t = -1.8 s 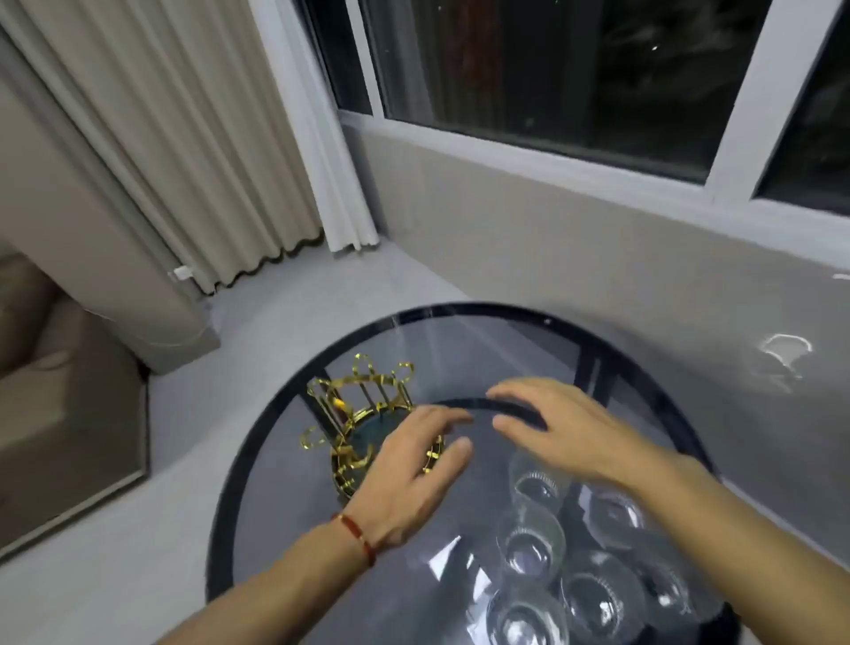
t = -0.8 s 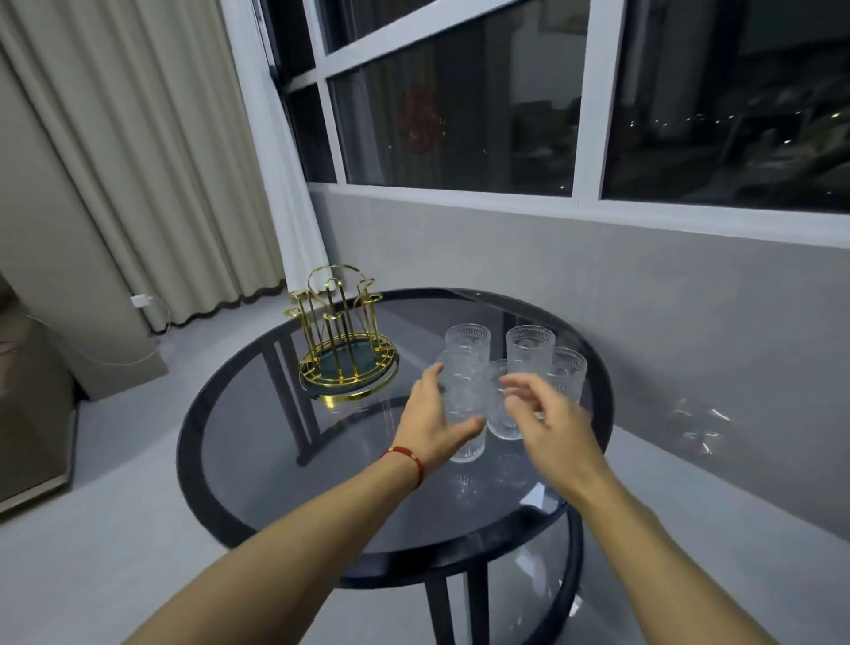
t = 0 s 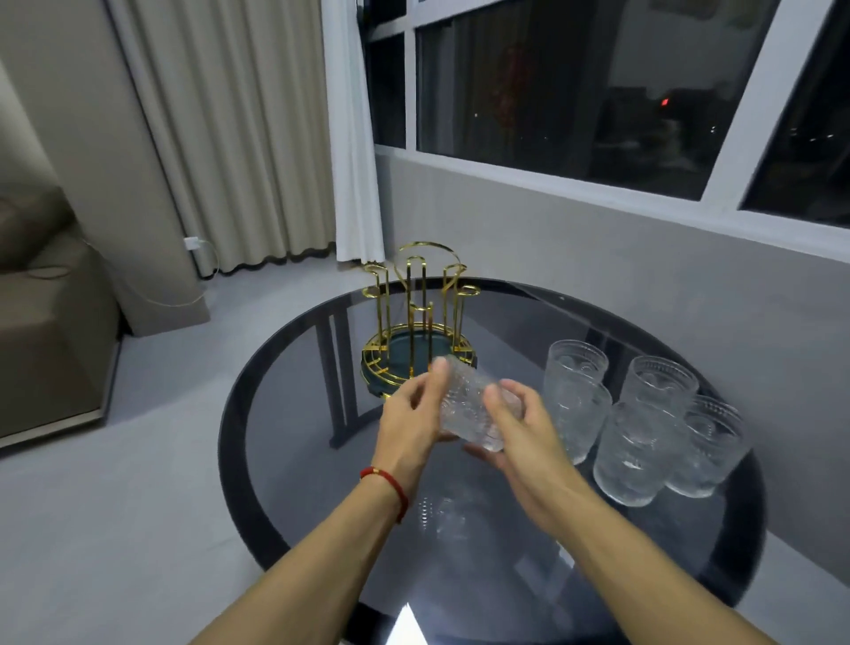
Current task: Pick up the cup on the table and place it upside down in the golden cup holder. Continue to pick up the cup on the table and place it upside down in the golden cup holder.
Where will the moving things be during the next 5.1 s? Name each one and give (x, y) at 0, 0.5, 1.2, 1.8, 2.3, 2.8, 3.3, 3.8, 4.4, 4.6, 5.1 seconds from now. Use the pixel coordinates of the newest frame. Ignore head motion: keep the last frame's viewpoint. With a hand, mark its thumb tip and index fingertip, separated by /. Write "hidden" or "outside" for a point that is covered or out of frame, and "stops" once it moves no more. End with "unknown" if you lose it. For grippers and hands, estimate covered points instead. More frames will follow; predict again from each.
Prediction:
clear textured glass cup: (474, 404) (520, 228) (414, 277) stops
clear textured glass cup: (574, 416) (574, 416) (574, 416) (574, 416) (574, 416) (563, 416) (494, 409) (518, 338) (479, 254) (461, 274) (454, 291)
left hand: (443, 361)/(453, 376) (434, 407)/(425, 369) (429, 410)/(430, 373) (424, 406)/(425, 371) (477, 415)/(459, 369) (597, 430)/(545, 371) (511, 388)/(463, 382) (428, 383)/(421, 373) (434, 408)/(419, 367) stops
right hand: (486, 387)/(491, 378) (520, 211)/(566, 200) (414, 270)/(397, 245) (443, 230)/(426, 226) (596, 400)/(566, 375) (625, 429)/(601, 411) (551, 420)/(544, 396) (517, 324)/(551, 298) (473, 237)/(498, 217) (461, 268)/(464, 237) (458, 291)/(434, 260)

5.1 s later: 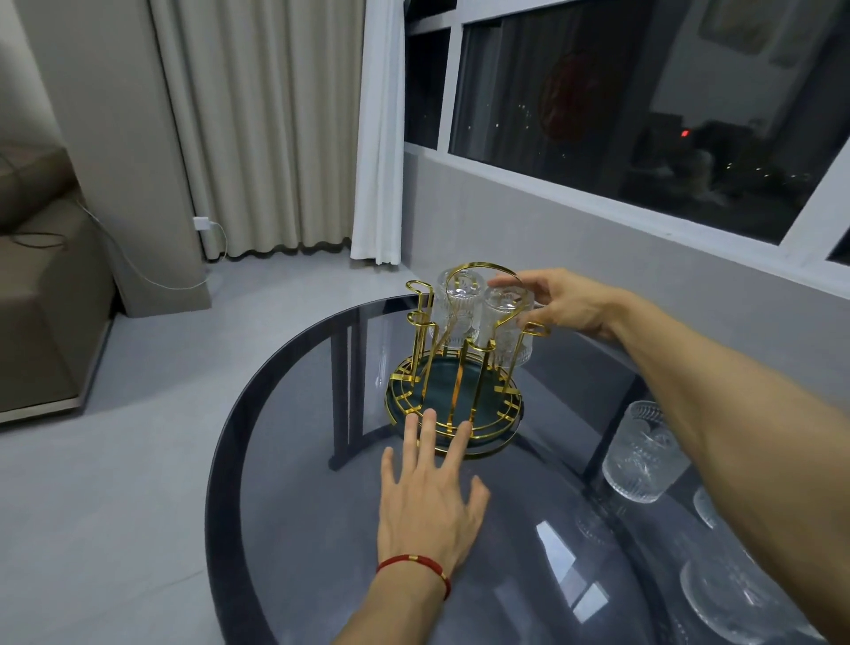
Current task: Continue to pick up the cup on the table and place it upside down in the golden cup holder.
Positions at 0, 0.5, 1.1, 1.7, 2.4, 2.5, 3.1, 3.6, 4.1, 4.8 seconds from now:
clear textured glass cup: (734, 589) (734, 589) (748, 567) (644, 550) (561, 448) (576, 439) (424, 214) (424, 255) (420, 297) (418, 315)
left hand: (477, 471)/(463, 413) (484, 486)/(472, 426) outside/(711, 497) (724, 578)/(616, 497) (470, 434)/(463, 409) (467, 472)/(457, 425) (470, 499)/(464, 425) (470, 491)/(466, 422) stops
right hand: (518, 325)/(490, 284) (697, 447)/(660, 417) outside/(842, 617) (709, 562)/(692, 555) (612, 461)/(582, 444) (623, 449)/(598, 428) (428, 179)/(449, 140) (399, 220)/(422, 198) (395, 285)/(405, 247) (441, 301)/(418, 258)

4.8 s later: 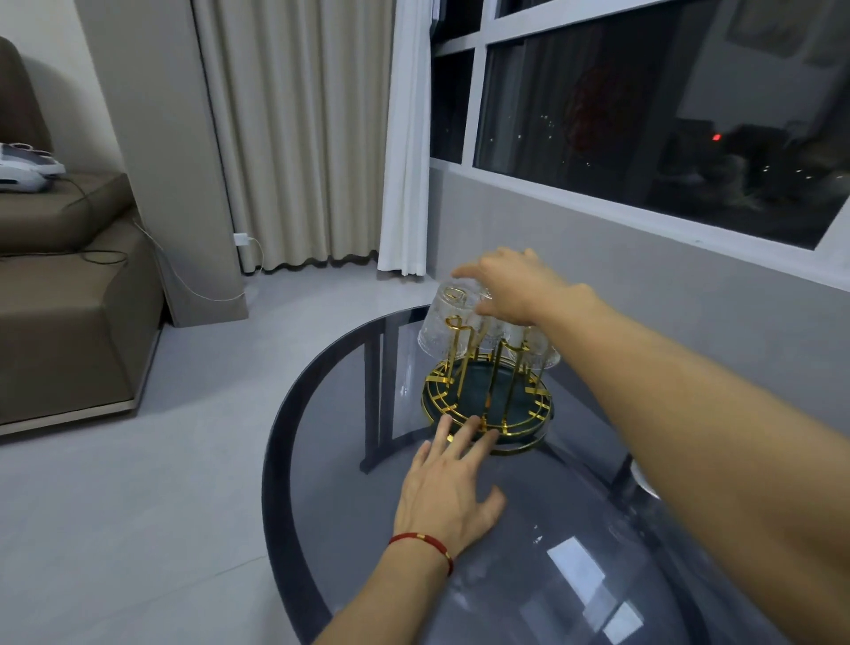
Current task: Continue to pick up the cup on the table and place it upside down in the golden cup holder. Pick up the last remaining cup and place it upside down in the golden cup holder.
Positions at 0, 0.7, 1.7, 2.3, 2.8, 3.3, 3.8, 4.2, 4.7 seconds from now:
clear textured glass cup: outside outside (740, 545) (634, 386) (579, 329) (559, 360) stops
left hand: (498, 484)/(496, 423) (575, 525)/(589, 473) (818, 583)/(702, 453) (543, 458)/(519, 417) (527, 481)/(512, 424) (525, 481)/(509, 423) (522, 482)/(505, 424) (618, 499)/(587, 436) (730, 480)/(650, 392)
right hand: (474, 307)/(451, 268) (784, 558)/(758, 508) (753, 613)/(765, 505) (634, 389)/(689, 348) (567, 320)/(610, 278) (538, 361)/(566, 302) (628, 462)/(619, 412) (750, 586)/(729, 537) (752, 591)/(731, 553)

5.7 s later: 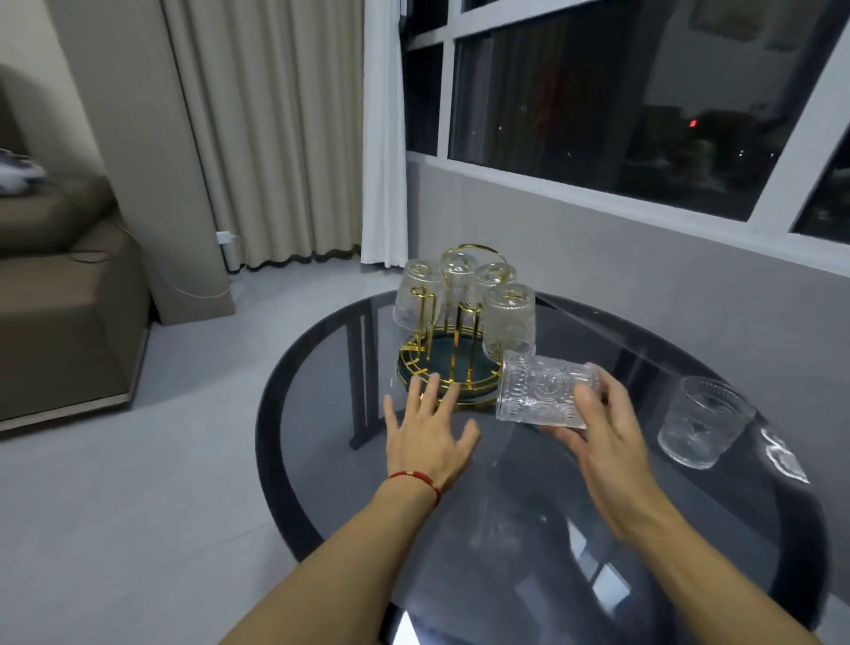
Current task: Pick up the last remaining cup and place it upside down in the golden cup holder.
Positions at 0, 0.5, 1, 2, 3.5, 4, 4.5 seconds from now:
clear textured glass cup: (547, 391) (432, 264) (419, 309) (419, 319) stops
clear textured glass cup: (703, 422) (703, 422) (703, 422) (707, 420) (526, 340) (473, 308) (463, 334)
left hand: (473, 417)/(457, 378) (471, 421)/(451, 375) (465, 425)/(451, 376) (586, 451)/(585, 397) (462, 421)/(452, 376) (463, 426)/(452, 377) (451, 419)/(451, 378)
right hand: (578, 382)/(581, 364) (431, 249)/(450, 203) (413, 295)/(430, 262) (700, 439)/(738, 429) (528, 331)/(562, 303) (460, 298)/(488, 258) (451, 309)/(461, 294)

